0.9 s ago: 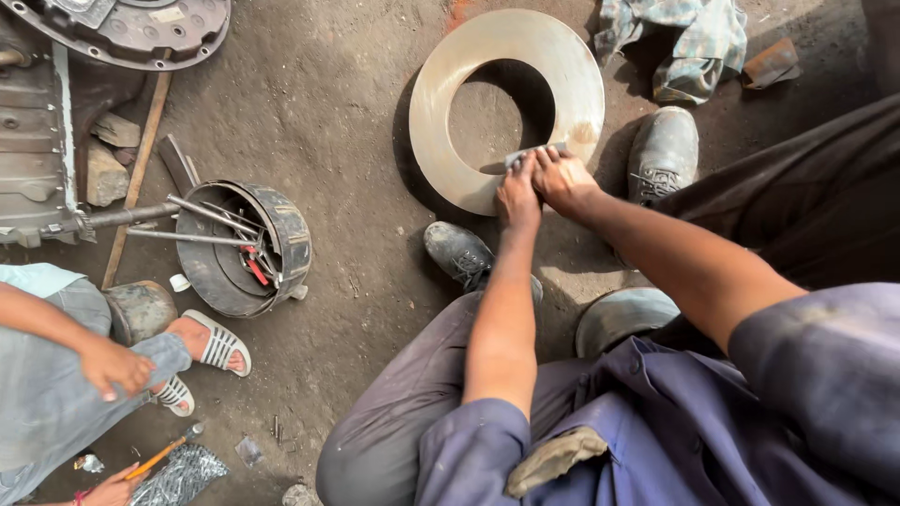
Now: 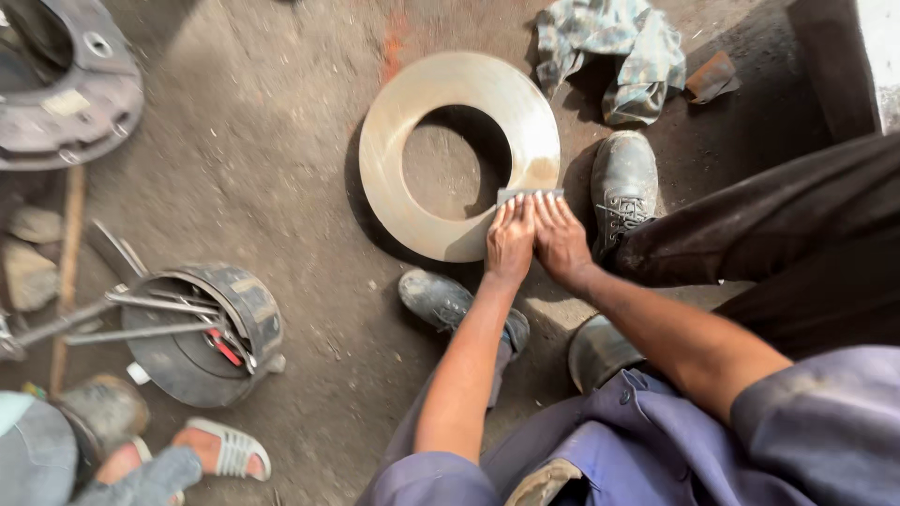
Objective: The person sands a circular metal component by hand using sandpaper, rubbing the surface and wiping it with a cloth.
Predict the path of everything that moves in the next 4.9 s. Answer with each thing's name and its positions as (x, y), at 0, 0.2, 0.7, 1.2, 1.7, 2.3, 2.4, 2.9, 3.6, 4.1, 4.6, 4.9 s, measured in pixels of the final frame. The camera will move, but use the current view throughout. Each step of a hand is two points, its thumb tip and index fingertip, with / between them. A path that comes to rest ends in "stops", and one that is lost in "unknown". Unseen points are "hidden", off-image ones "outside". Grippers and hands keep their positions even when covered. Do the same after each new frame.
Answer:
small grey sanding block: (530, 197) (526, 163) (528, 173) (529, 164) (535, 166) (533, 133) (531, 127) (537, 89) (529, 62) (532, 93) (557, 175) (619, 6)
left hand: (524, 210)/(525, 185) (524, 181)/(524, 159) (524, 187)/(522, 168) (526, 183)/(524, 158) (523, 182)/(518, 159) (525, 157)/(519, 139) (526, 150)/(521, 135) (537, 111)/(534, 93) (531, 88)/(532, 66) (533, 112)/(531, 97) (551, 194)/(531, 164) (475, 231)/(440, 213)
right hand: (541, 223)/(533, 191) (539, 191)/(532, 162) (540, 201)/(528, 170) (546, 183)/(535, 156) (537, 193)/(527, 161) (533, 164)/(526, 135) (536, 158)/(528, 129) (554, 123)/(547, 98) (542, 103)/(540, 77) (544, 125)/(542, 99) (555, 165)/(551, 147) (613, 75)/(607, 49)

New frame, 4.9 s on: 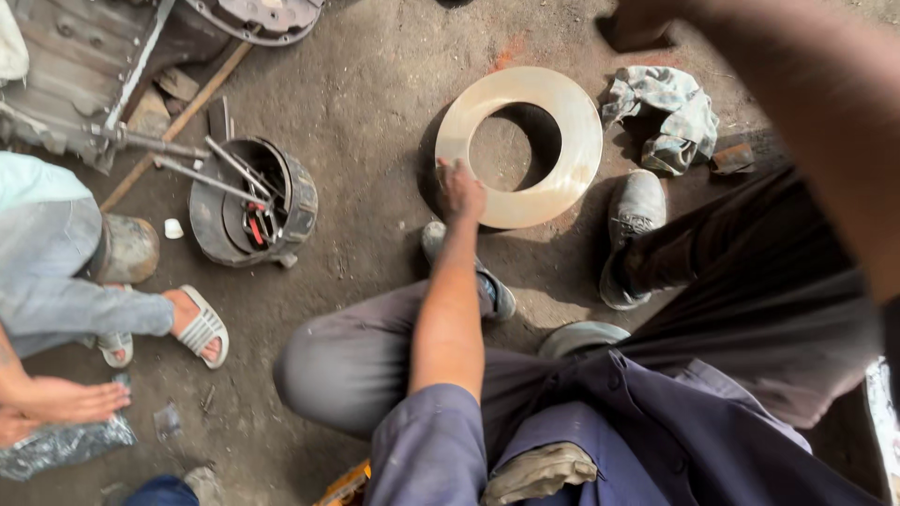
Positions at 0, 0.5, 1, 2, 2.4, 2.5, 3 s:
small grey sanding block: (626, 34) (681, 34) (554, 122) (571, 67) (568, 77) stops
left hand: (479, 182)/(459, 157) (516, 164)/(496, 132) (556, 137)/(557, 108) (571, 81)/(568, 71) (570, 94)/(567, 88) stops
right hand: (610, 80)/(612, 65) (673, 57)/(678, 39) (578, 132)/(576, 125) (593, 95)/(579, 72) (589, 98)/(579, 81) (590, 101)/(581, 86) (587, 110)/(578, 86)

